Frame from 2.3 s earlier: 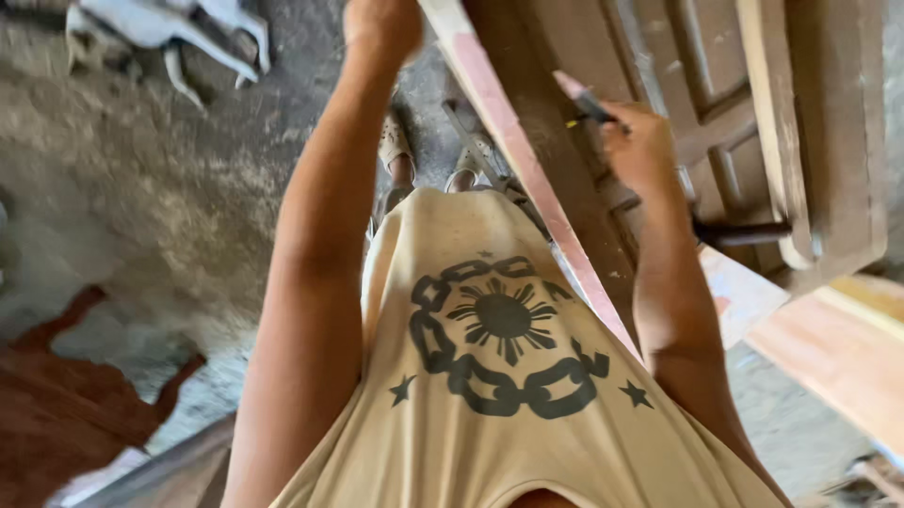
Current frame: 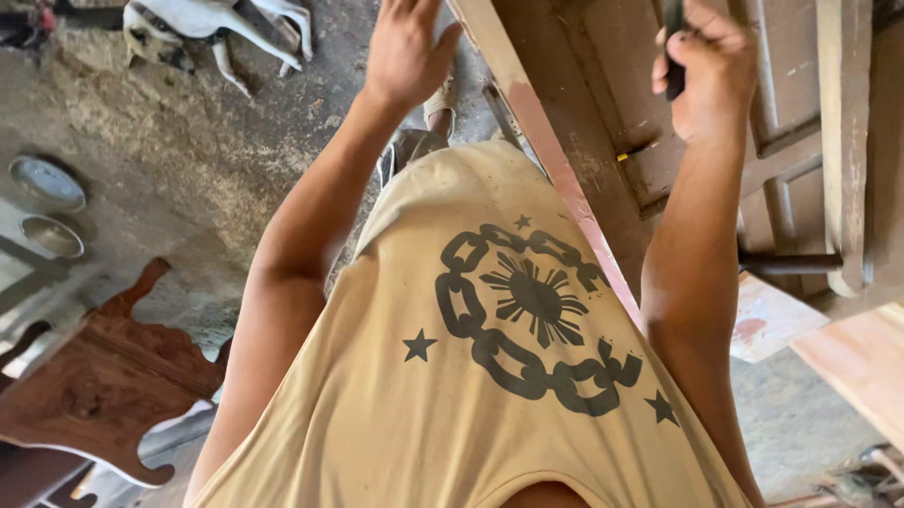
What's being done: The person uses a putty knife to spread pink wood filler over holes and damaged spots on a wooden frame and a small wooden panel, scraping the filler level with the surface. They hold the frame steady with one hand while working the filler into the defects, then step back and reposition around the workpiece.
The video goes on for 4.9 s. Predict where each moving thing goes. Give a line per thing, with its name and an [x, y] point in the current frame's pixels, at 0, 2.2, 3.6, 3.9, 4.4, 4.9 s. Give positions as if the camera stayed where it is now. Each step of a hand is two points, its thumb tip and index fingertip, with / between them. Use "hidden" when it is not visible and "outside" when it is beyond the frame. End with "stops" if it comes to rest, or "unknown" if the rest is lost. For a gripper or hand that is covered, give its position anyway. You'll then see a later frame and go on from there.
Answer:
black-handled putty knife: [674, 42] outside outside [539, 18] outside [518, 4]
right hand: [675, 38]/[675, 14] outside outside [591, 10]/[556, 11] outside outside

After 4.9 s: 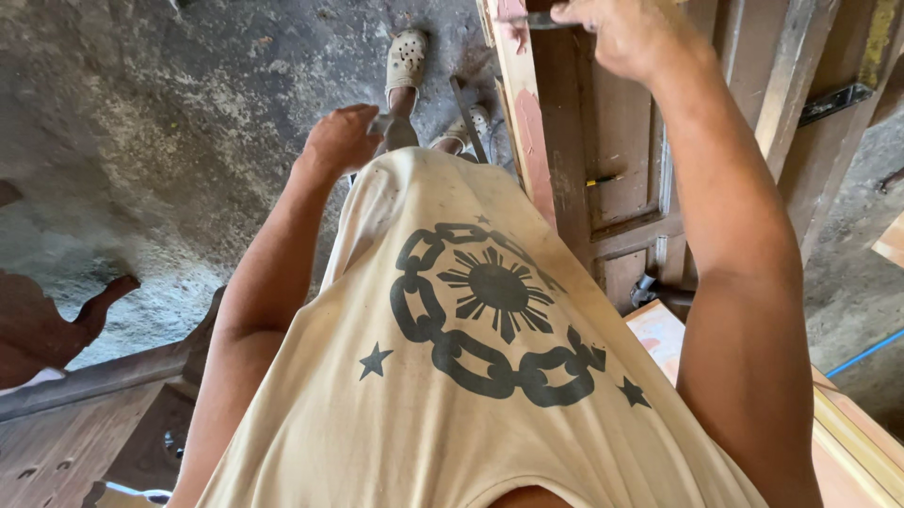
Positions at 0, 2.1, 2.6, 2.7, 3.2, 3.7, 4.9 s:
black-handled putty knife: [537, 20] [616, 70] hidden hidden hidden [568, 317] [490, 305]
small wooden board with pink filler: hidden hidden hidden hidden [765, 21] hidden [391, 116]
left hand: [382, 138]/[378, 115] [389, 126]/[388, 92] unknown
right hand: [597, 26]/[563, 20] [636, 78]/[633, 82] [675, 40]/[661, 52] [667, 42]/[653, 57] [632, 59]/[611, 76] [547, 328]/[560, 322] [474, 294]/[476, 295]

